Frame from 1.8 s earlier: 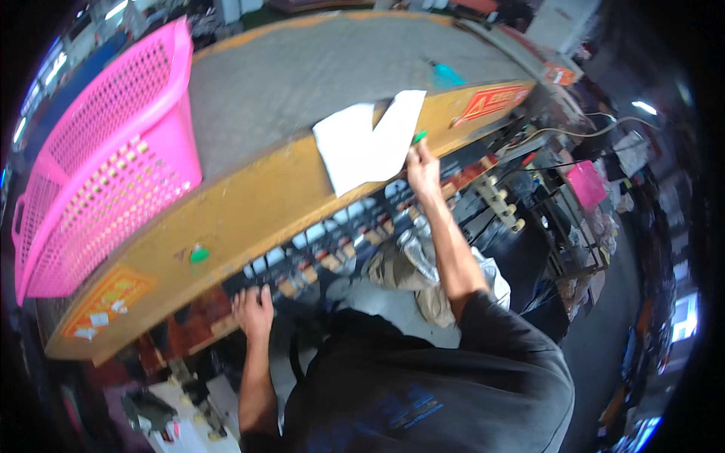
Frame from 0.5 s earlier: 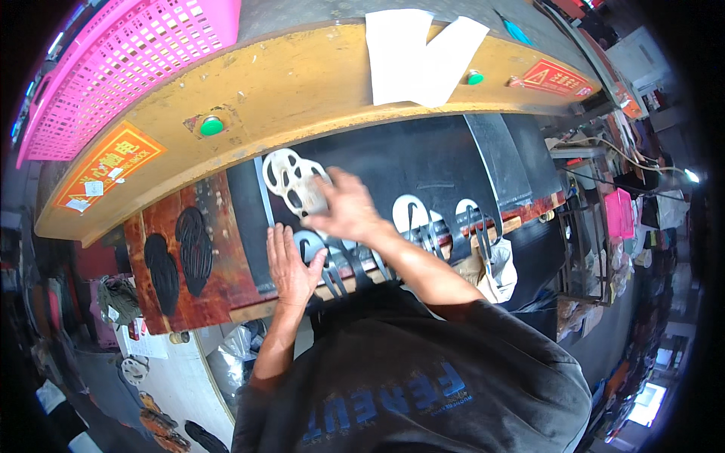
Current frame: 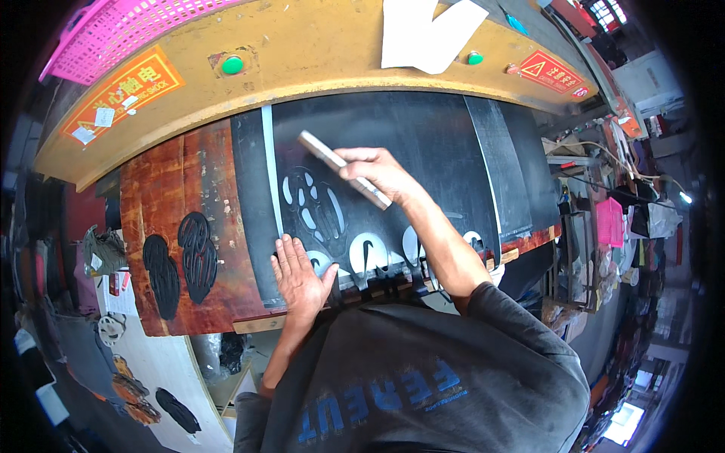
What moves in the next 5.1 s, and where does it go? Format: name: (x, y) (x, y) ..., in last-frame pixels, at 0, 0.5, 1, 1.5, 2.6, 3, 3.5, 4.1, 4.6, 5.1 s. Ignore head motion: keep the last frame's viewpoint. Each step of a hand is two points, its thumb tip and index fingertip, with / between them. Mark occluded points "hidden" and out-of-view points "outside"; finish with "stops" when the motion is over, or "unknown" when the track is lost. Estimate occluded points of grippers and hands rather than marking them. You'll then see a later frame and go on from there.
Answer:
white sole-shaped cutting die: (346, 170) (387, 190) (383, 187) stops
black slotted cut-out piece: (315, 210) (315, 210) (310, 203) (333, 131) (314, 199) (301, 228) (303, 217) (296, 227) (267, 253) (285, 257)
left hand: (335, 267)/(293, 239) (326, 264)/(300, 242) (337, 267)/(306, 242) (341, 260)/(309, 235) (291, 169)/(298, 175) (292, 181)/(291, 189) (294, 187)/(296, 186) (263, 197)/(268, 191) (229, 227)/(242, 221) (246, 223)/(247, 212)
right hand: (341, 176)/(333, 158) (391, 220)/(384, 189) (344, 233)/(334, 219) (364, 79)/(365, 90) (350, 174)/(336, 192) (304, 194)/(297, 188) (311, 202)/(315, 195) (295, 200)/(295, 193) (298, 202)/(303, 212) (282, 228)/(275, 198)

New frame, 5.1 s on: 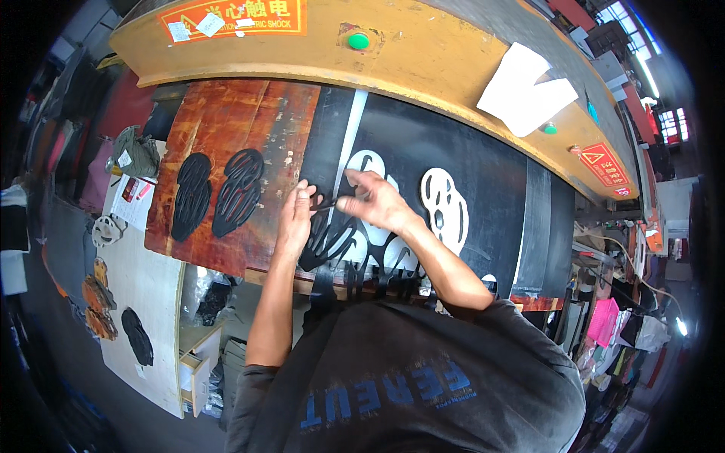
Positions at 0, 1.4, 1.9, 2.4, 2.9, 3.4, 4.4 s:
white sole-shaped cutting die: (445, 211) (445, 211) (438, 200) (435, 189) (415, 184) (425, 171) hidden
black slotted cut-out piece: (326, 232) (239, 186) stops
black material sheet: (431, 193) (431, 193) (431, 193) (431, 193) (431, 193) (446, 200) (451, 175)
reddish wooden sliding board: (238, 172) (238, 172) (238, 172) (238, 172) (238, 172) (250, 181) (264, 133)
left hand: (305, 186)/(305, 177) (221, 214)/(204, 209) (329, 232)/(326, 218) (377, 242)/(385, 231) (377, 242)/(384, 231) (398, 246)/(396, 243) (420, 182)/(419, 174)
right hand: (338, 204)/(341, 175) (260, 144)/(270, 142) (432, 203)/(447, 183) (416, 215)/(427, 191) (420, 194)/(435, 180) (475, 210)/(475, 206) (487, 192)/(489, 191)

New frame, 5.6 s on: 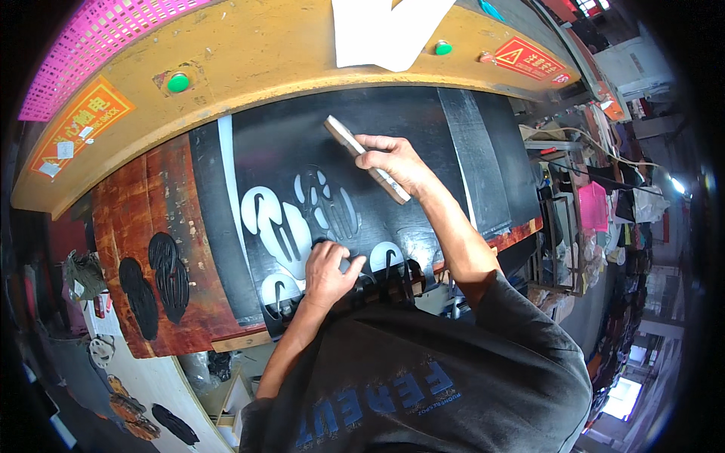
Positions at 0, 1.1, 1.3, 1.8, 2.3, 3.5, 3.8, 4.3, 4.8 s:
white sole-shaped cutting die: (368, 160) (519, 241) (515, 233) (518, 234) (519, 236) (510, 236) (512, 233) (510, 232) (517, 244)
left hand: (359, 259)/(345, 256) (320, 228)/(311, 205) (316, 229)/(309, 206) (316, 232)/(308, 208) (306, 238)/(298, 212) (297, 239)/(283, 216) stops
right hand: (360, 163)/(353, 145) (527, 251)/(521, 233) (520, 246)/(513, 233) (533, 257)/(516, 234) (521, 248)/(518, 232) (517, 254)/(505, 239) (523, 253)/(508, 235) (521, 248)/(509, 227) (530, 263)/(517, 241)

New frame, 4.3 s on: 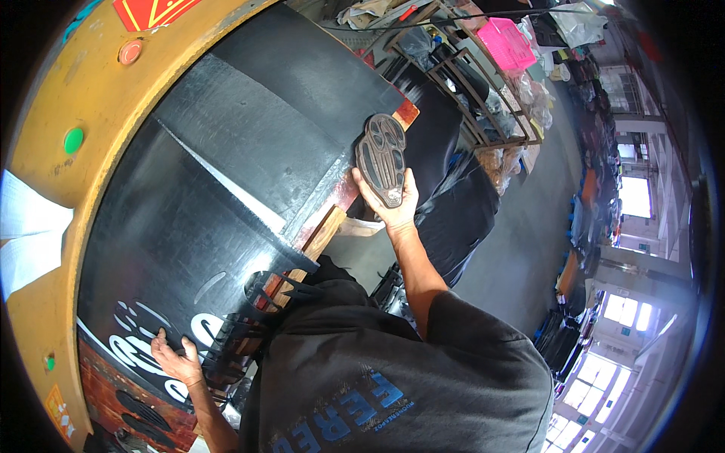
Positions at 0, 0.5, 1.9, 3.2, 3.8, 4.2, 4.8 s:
white sole-shaped cutting die: (382, 160) (398, 174) (259, 136) (259, 136) (259, 136) (257, 134) (377, 150)
right hand: (411, 168)/(378, 153) (432, 184)/(397, 169) (346, 159)/(346, 147) (294, 108)/(302, 112) (401, 161)/(399, 168) (285, 175)/(290, 123) (387, 159)/(372, 132)

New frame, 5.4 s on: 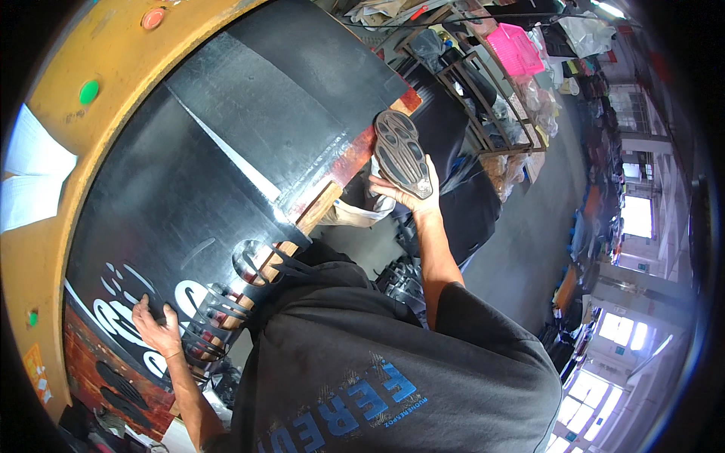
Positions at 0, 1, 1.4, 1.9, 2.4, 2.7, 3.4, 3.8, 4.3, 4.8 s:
white sole-shaped cutting die: (402, 154) (396, 145) (275, 103) (279, 111) (283, 103) (395, 141) (428, 148) (393, 164) (381, 170) (357, 95)
right hand: (427, 154)/(390, 150) (421, 145)/(385, 129) (278, 135)/(282, 100) (307, 148)/(308, 135) (288, 135)/(291, 108) (422, 150)/(389, 129) (455, 165)/(419, 144) (425, 173)/(391, 158) (410, 179)/(381, 164) (378, 150)/(381, 116)

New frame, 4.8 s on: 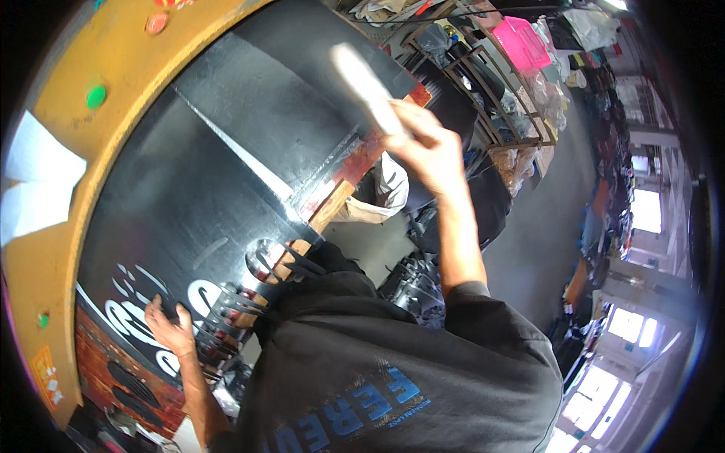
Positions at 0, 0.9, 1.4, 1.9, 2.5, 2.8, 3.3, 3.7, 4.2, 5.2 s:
white sole-shaped cutting die: (368, 93) (281, 106) stops
black slotted cut-out piece: (143, 287) (143, 287) (145, 281) (147, 275) (83, 225) (18, 249) (65, 323) (120, 385) (110, 369) (110, 369)
black material sheet: (183, 215) (183, 215) (183, 215) (183, 215) (183, 215) (183, 215) (183, 215) (183, 215) (183, 215) (166, 197)
left hand: (177, 306)/(156, 296) (184, 300)/(160, 292) (170, 315)/(170, 306) (180, 308)/(165, 303) (183, 307)/(169, 302) (183, 307)/(169, 301) (179, 298)/(166, 293) (183, 289)/(167, 282) (172, 288)/(159, 283) (176, 217)/(145, 213)
right hand: (391, 148)/(392, 113) (200, 207)/(193, 194) (191, 298)/(167, 287) (171, 298)/(158, 291) (40, 219)/(48, 208) unknown

